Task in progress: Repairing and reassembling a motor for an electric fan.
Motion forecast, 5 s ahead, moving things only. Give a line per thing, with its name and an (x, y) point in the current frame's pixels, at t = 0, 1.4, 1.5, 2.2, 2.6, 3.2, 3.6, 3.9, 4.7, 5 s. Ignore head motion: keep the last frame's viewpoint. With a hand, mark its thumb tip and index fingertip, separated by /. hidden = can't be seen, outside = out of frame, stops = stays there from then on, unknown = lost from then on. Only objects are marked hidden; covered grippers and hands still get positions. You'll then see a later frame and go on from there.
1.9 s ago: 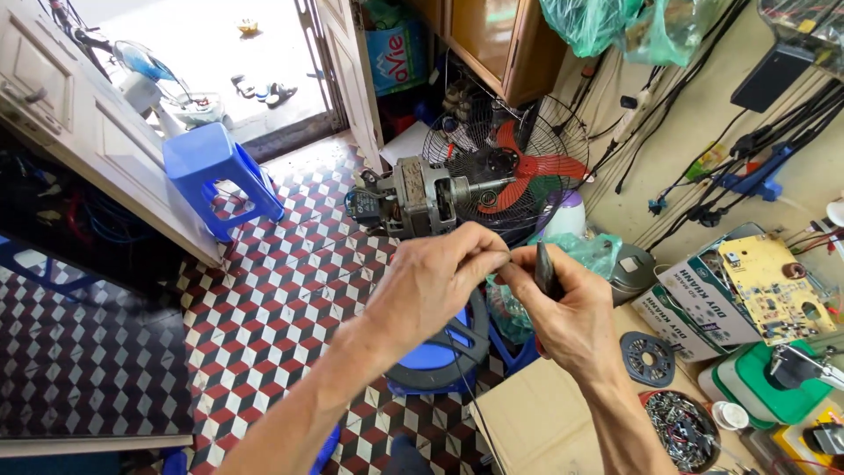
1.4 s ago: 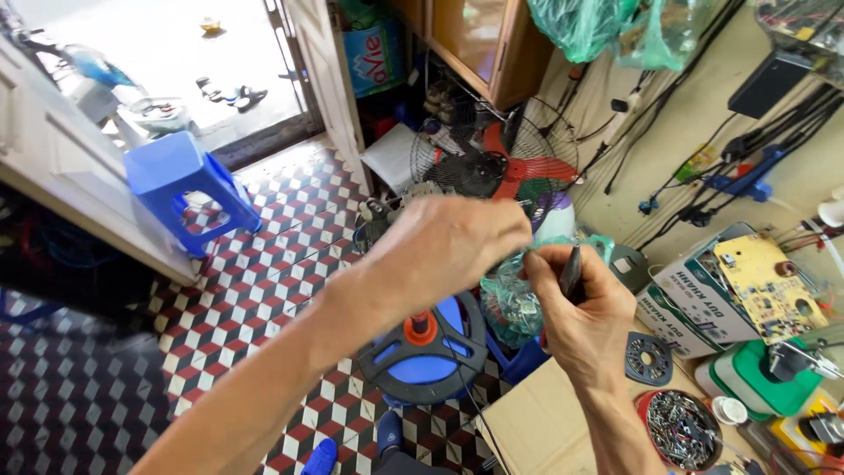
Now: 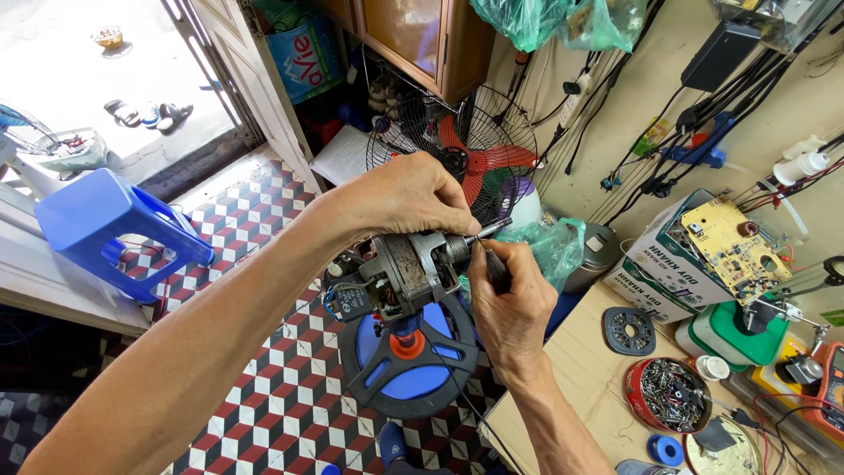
pedestal fan stand with exposed motor: (406, 280) (406, 280) (406, 280) (406, 280) (406, 280) (406, 280) (406, 280) (407, 253) (401, 259) (399, 251)
red-handled needle-nose pliers: (496, 269) (508, 260) (509, 262) (512, 288) (522, 277) (518, 230) (512, 246) (513, 244) (580, 274) (602, 286)
left hand: (475, 233)/(460, 229) (476, 232)/(454, 232) (477, 232)/(455, 233) (483, 227)/(470, 232) (494, 226)/(485, 222) (519, 274)/(507, 257) (483, 267)/(472, 249) (470, 233)/(473, 220) (475, 227)/(481, 229) (476, 220)/(472, 207)
right hand: (476, 248)/(489, 249) (476, 248)/(481, 243) (477, 245)/(484, 244) (499, 233)/(490, 227) (506, 232)/(507, 226) (491, 211)/(493, 207) (478, 204)/(480, 199) (477, 200)/(480, 199) (553, 218)/(549, 219) (573, 309)/(552, 308)

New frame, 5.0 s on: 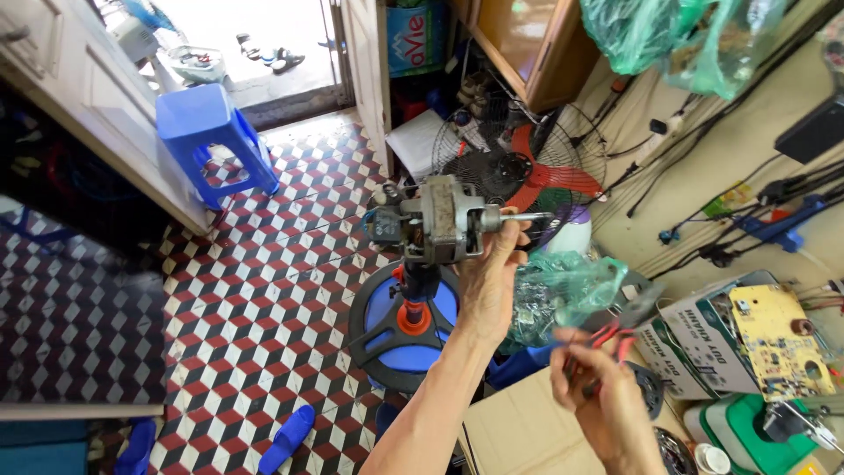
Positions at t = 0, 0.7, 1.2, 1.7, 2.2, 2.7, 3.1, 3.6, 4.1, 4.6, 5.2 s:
pedestal fan stand with exposed motor: (430, 237) (432, 243) (430, 247) (429, 253) (430, 264) (430, 260) (433, 261) stops
red-handled needle-nose pliers: (617, 330) (574, 279) (576, 272) (576, 271) (577, 270) (582, 273) (581, 276) (585, 265) (584, 273) stops
left hand: (510, 229)/(510, 217) (510, 238)/(516, 232) (515, 239)/(516, 231) (517, 245)/(522, 239) (517, 250)/(521, 236) (519, 251)/(521, 231) (518, 250)/(522, 231) (524, 251)/(530, 235) (523, 253)/(526, 231) stops
right hand: (582, 344)/(561, 336) (573, 303)/(589, 323) (571, 297)/(581, 312) (570, 294)/(581, 305) (569, 290)/(587, 313) (572, 296)/(601, 325) (569, 297)/(596, 324) (584, 290)/(600, 297) (574, 296)/(612, 323) (579, 297)/(582, 311) (574, 298)/(610, 327)

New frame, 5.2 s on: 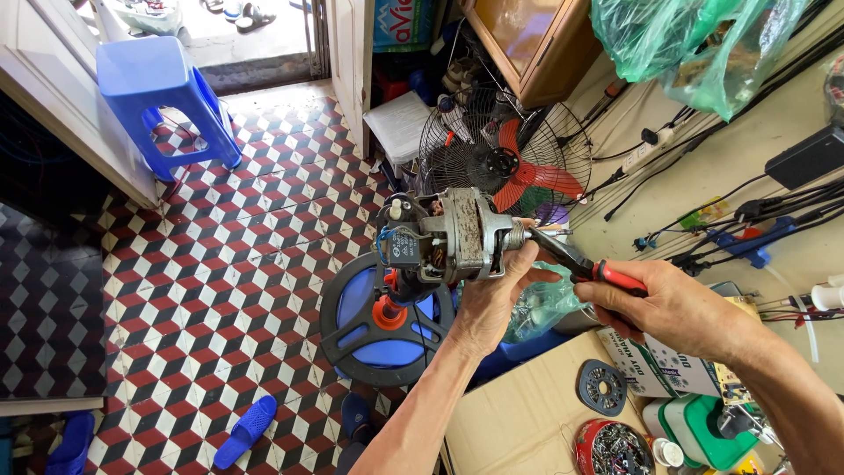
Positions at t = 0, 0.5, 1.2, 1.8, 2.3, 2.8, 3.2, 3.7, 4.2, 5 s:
pedestal fan stand with exposed motor: (443, 248) (425, 239) (427, 234) (430, 245) (429, 253) (429, 253) (431, 257) (420, 248) (415, 243) (397, 191)
red-handled needle-nose pliers: (591, 270) (585, 280) (609, 264) (595, 284) (573, 284) (580, 275) (578, 271) (560, 276) (546, 277) (541, 390)
left hand: (529, 248)/(533, 226) (521, 234)/(523, 217) (546, 225)/(538, 218) (550, 235)/(550, 217) (552, 242)/(556, 227) (550, 240)/(557, 228) (544, 243)/(557, 231) (536, 243)/(543, 232) (533, 241)/(537, 232) (506, 285)/(507, 264)
right hand: (577, 292)/(609, 323) (579, 300)/(573, 313) (608, 287)/(604, 301) (591, 312)/(596, 328) (574, 307)/(582, 328) (582, 305)/(601, 324) (577, 297)/(589, 317) (550, 296)/(586, 339) (540, 301)/(575, 334) (539, 393)/(527, 400)

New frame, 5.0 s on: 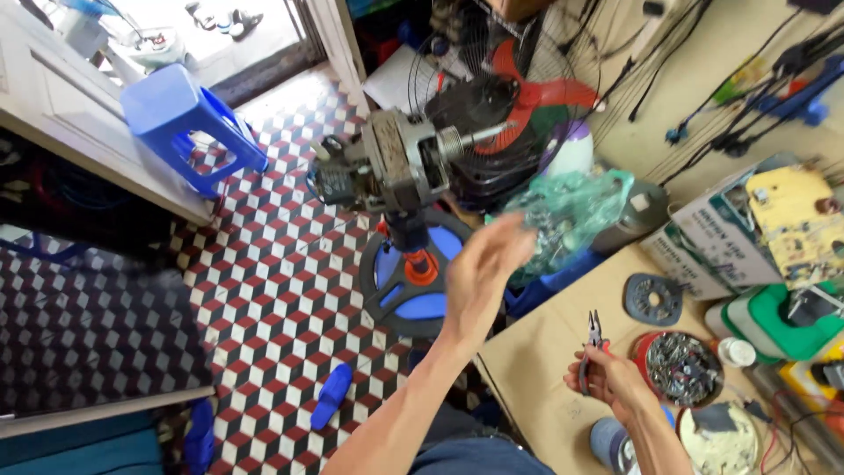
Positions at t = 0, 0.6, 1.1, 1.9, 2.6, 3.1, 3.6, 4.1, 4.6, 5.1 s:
pedestal fan stand with exposed motor: (396, 182) (396, 182) (402, 188) (564, 354) outside outside outside outside outside outside
red-handled needle-nose pliers: (595, 343) (590, 343) (584, 372) stops
left hand: (520, 245)/(519, 223) (428, 263)/(392, 217) (430, 249)/(414, 222) (514, 403)/(529, 347) outside outside outside outside outside outside
right hand: (591, 347)/(579, 356) (567, 356)/(598, 350) (482, 413)/(509, 398) outside outside outside outside outside outside outside

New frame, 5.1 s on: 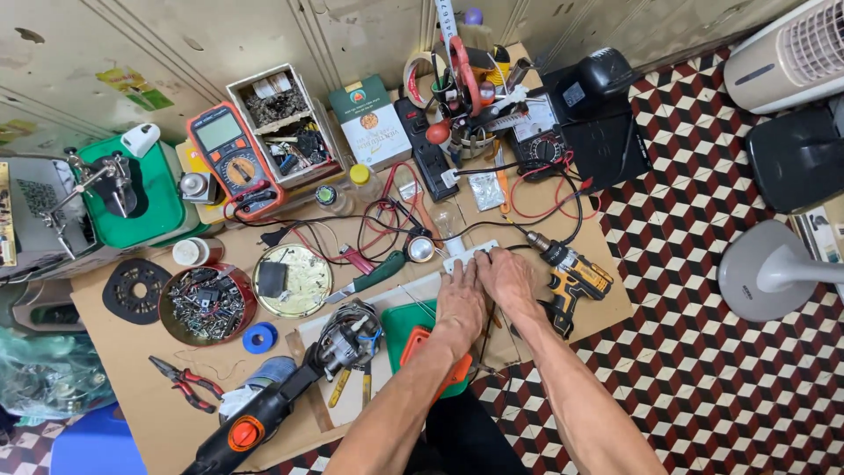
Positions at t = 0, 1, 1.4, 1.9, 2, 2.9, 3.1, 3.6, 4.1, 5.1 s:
pedestal fan stand with exposed motor: (244, 433) (244, 433) (244, 433) (234, 452) (242, 447) outside outside outside outside outside
black power plug with cord: (485, 256) (518, 256) stops
left hand: (479, 298)/(478, 267) (446, 366)/(455, 336) (141, 467)/(130, 436) outside/(210, 435) outside/(214, 427) outside outside outside outside outside
right hand: (479, 254)/(491, 261) (511, 297)/(530, 279) (423, 421)/(437, 395) outside/(338, 463) outside/(337, 463) outside/(308, 470) outside/(282, 469) outside outside/(213, 471) outside/(389, 466)

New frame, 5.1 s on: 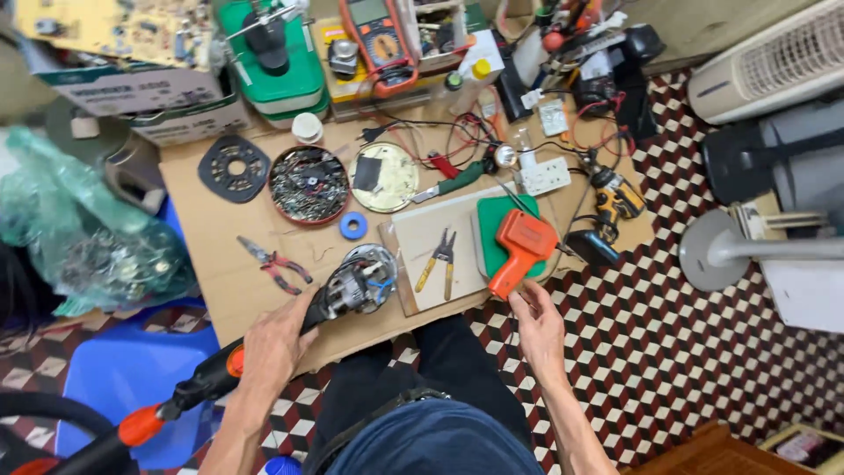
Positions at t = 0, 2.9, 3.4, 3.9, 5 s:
pedestal fan stand with exposed motor: (240, 359) hidden (305, 312) (249, 317) (245, 334)
yellow and black cordless drill: (612, 205) (627, 200) (667, 175) (622, 342) (456, 377)
right hand: (511, 296)/(521, 280) (611, 208)/(615, 215) (644, 187)/(674, 174) (655, 305)/(639, 287) (415, 404)/(422, 375)

